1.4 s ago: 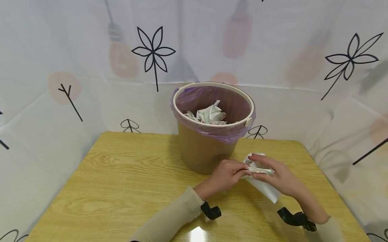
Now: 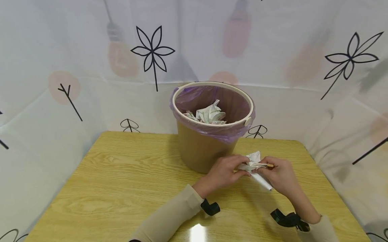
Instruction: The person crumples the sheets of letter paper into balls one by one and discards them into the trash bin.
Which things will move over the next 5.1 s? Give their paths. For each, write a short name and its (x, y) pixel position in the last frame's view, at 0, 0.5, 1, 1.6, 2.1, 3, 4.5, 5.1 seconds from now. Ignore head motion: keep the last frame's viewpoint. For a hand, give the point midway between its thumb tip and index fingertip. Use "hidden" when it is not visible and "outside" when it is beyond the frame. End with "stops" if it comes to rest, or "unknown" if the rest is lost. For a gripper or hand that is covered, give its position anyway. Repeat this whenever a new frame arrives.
crumpled white letter paper: (255, 167) (254, 167) (255, 169) (251, 177) (250, 179) (248, 169) (246, 171) (247, 177)
left hand: (256, 171) (253, 169) (249, 166) (251, 169) (252, 167) (255, 167) (250, 170) (248, 174)
right hand: (263, 170) (261, 168) (262, 166) (253, 171) (250, 171) (255, 165) (256, 168) (259, 180)

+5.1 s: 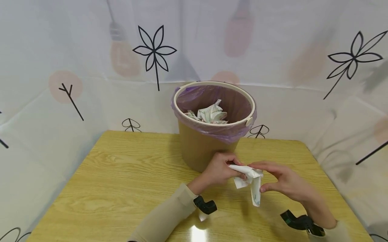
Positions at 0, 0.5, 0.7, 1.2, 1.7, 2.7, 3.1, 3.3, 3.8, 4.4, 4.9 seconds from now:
crumpled white letter paper: (249, 177) (249, 172) (250, 171) (249, 165) (249, 171) (249, 176) (248, 166) (248, 165) (252, 165) (249, 162) (242, 160)
left hand: (250, 175) (253, 170) (255, 166) (258, 168) (251, 167) (253, 168) (252, 162) (252, 162) (252, 165) (254, 162) (253, 159)
right hand: (262, 180) (255, 172) (257, 171) (257, 165) (261, 166) (257, 173) (252, 165) (253, 164) (259, 163) (253, 160) (251, 159)

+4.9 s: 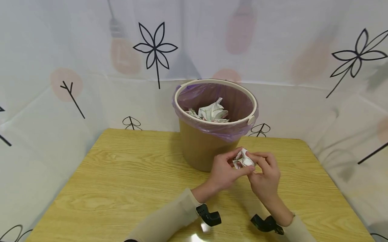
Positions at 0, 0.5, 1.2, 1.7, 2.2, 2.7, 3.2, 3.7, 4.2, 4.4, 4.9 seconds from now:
crumpled white letter paper: (243, 159) (245, 159) (246, 165) (244, 169) (244, 170) (250, 168) (256, 163) (260, 164) (263, 160) (266, 154) (271, 136)
left hand: (254, 158) (250, 156) (251, 161) (247, 158) (247, 162) (225, 158) (191, 133) (178, 109) (189, 109) stops
right hand: (252, 158) (252, 162) (252, 165) (249, 166) (250, 166) (256, 164) (263, 160) (266, 160) (269, 157) (272, 151) (279, 134)

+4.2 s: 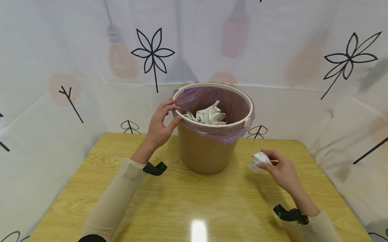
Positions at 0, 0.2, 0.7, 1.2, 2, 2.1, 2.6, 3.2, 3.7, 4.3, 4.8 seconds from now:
crumpled white letter paper: (260, 161) (264, 155) (268, 138) (272, 122) (269, 91) (264, 89) (242, 88) (222, 91) (205, 105) (204, 120) (204, 120)
right hand: (266, 158) (269, 152) (276, 136) (278, 121) (273, 88) (269, 85) (246, 81) (223, 84) (207, 99) (211, 103) (208, 98)

